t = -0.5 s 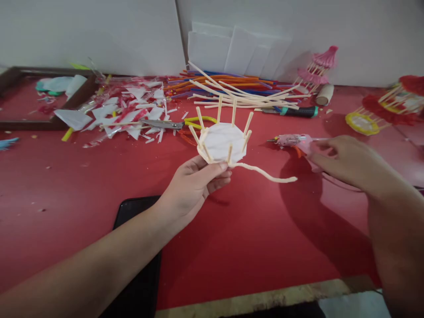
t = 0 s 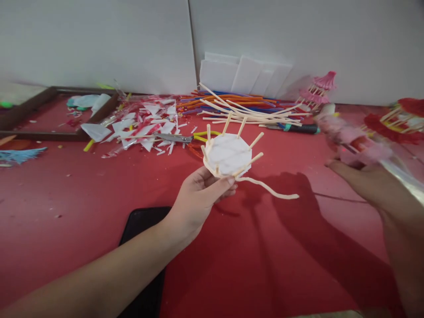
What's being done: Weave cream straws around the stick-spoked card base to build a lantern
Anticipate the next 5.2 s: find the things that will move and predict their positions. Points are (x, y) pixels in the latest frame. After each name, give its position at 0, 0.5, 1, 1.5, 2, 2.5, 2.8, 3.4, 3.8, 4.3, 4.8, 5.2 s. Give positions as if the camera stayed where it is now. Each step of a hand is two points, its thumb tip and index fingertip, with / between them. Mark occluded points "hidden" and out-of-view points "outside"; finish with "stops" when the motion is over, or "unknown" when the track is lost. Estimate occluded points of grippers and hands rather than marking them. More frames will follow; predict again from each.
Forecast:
white card lantern base with cream spokes: (229, 155) (233, 158) (238, 163) (239, 164) (238, 163) (236, 163) (235, 163) (234, 164) (227, 158) (233, 161) (244, 168) (251, 172)
pink hot glue gun: (354, 141) (335, 165) (311, 194) (307, 194) (308, 194) (309, 191) (311, 188) (313, 186) (306, 147) (303, 164) stops
left hand: (236, 178)/(232, 169) (240, 180)/(235, 175) (245, 184)/(239, 180) (246, 186)/(241, 178) (245, 187)/(241, 178) (244, 185)/(239, 177) (242, 183)/(238, 177) (242, 184)/(236, 177) (233, 177)/(229, 171) (240, 181)/(236, 174) (251, 192)/(247, 183) (256, 196)/(252, 188)

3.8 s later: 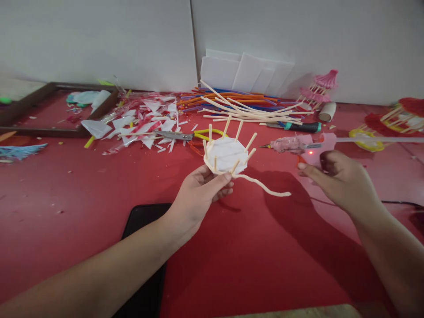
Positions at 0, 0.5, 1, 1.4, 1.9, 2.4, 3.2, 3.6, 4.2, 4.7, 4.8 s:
white card lantern base with cream spokes: (227, 155) (233, 158) (244, 166) (251, 170) (254, 170) (253, 171) (254, 174) (257, 165) (258, 165) (255, 164) (254, 164)
pink hot glue gun: (306, 146) (303, 162) stops
left hand: (233, 174)/(229, 169) (240, 178)/(236, 172) (251, 189)/(246, 181) (256, 193)/(251, 186) (259, 195)/(256, 181) (257, 193)/(255, 182) (259, 195)/(253, 185) (257, 190)/(254, 178) (255, 187)/(252, 185) stops
right hand: (301, 166)/(316, 171) (307, 166)/(315, 174) (272, 196)/(265, 197) (273, 198)/(270, 202) (266, 198)/(291, 209) (264, 198)/(287, 208) (273, 194)/(278, 191) (269, 192)/(269, 185) (268, 193)/(267, 186) (263, 195)/(264, 188) (263, 195)/(263, 188)

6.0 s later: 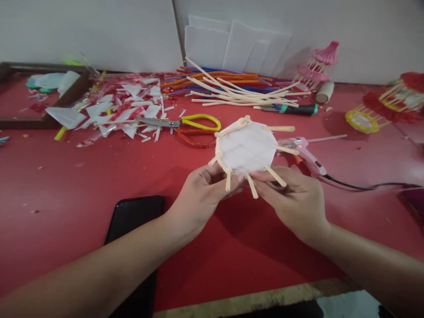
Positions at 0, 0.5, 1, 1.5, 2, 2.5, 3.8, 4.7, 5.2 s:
white card lantern base with cream spokes: (246, 148) (242, 147) (235, 148) (240, 153) (243, 156) (239, 148) (245, 157) (243, 152) (241, 155)
left hand: (247, 181)/(248, 170) (244, 173)/(242, 171) (238, 173)/(234, 163) (237, 183)/(235, 177) (247, 178)/(242, 176) (246, 175)/(239, 168) (248, 189)/(246, 177) (249, 178)/(248, 170) (251, 184)/(244, 163)
right hand: (254, 182)/(250, 180) (252, 181)/(249, 174) (274, 180)/(273, 174) (271, 197)/(258, 194) (263, 201)/(247, 213) (256, 186)/(253, 181) (253, 179)/(267, 194) (263, 184)/(254, 188) (264, 188)/(249, 186)

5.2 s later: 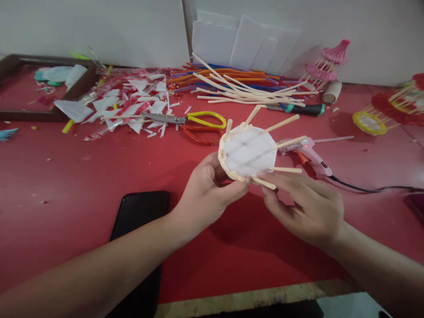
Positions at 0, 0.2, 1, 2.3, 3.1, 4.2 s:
white card lantern base with cream spokes: (248, 152) (249, 154) (250, 156) (247, 161) (245, 158) (245, 151)
left hand: (258, 182)/(250, 161) (257, 182)/(251, 159) (259, 180)/(251, 176) (257, 185)/(250, 177) (253, 185)/(250, 181) (255, 174)/(251, 168)
right hand: (270, 186)/(256, 183) (268, 188)/(253, 185) (278, 187)/(261, 186) (270, 192)/(261, 195) (270, 179)/(268, 171) (268, 179)/(263, 181)

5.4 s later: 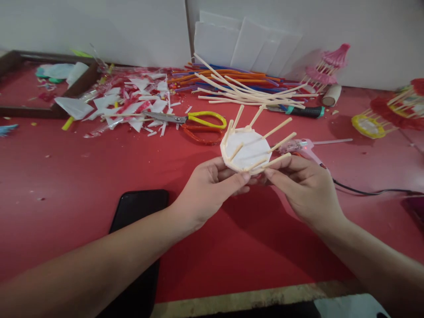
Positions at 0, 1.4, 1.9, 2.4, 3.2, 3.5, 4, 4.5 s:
left hand: (257, 174)/(255, 163) (257, 176)/(256, 163) (259, 180)/(256, 166) (263, 183)/(253, 164) (256, 178)/(250, 169) (253, 171)/(255, 164) (255, 182)/(253, 172) (252, 174)/(249, 168)
right hand: (265, 170)/(265, 173) (267, 170)/(266, 170) (263, 172)/(265, 171) (256, 181)/(264, 187) (259, 180)/(255, 173) (264, 175)/(263, 168) (269, 176)/(269, 172) (273, 174)/(271, 172)

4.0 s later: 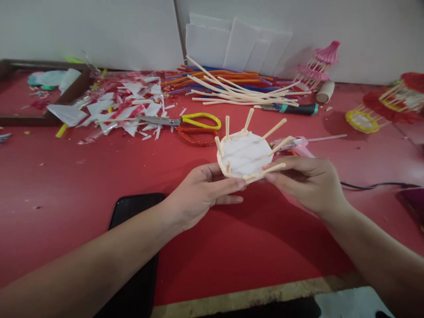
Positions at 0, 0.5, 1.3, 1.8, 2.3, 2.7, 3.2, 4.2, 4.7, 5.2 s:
white card lantern base with cream spokes: (245, 155) (238, 148) (220, 141) (214, 138) (216, 140) (222, 144) (223, 145) (221, 145) stops
pink hot glue gun: (300, 146) (300, 146) (298, 146) (298, 137) (330, 185) (297, 182) (294, 182) (297, 176) (299, 173) hidden
left hand: (249, 182)/(247, 172) (246, 174)/(244, 168) (230, 161)/(228, 164) (225, 160)/(224, 159) (226, 160)/(224, 160) (233, 165)/(224, 153) (234, 167)/(225, 157) (233, 168)/(226, 157) (232, 167)/(224, 155) (229, 166)/(224, 157)
right hand: (264, 176)/(264, 171) (267, 173)/(265, 171) (295, 156)/(303, 149) (307, 153)/(314, 148) (299, 174)/(293, 170) (283, 178)/(281, 178) (281, 178)/(283, 180) (286, 173)/(290, 180) (288, 172)/(294, 179) unknown

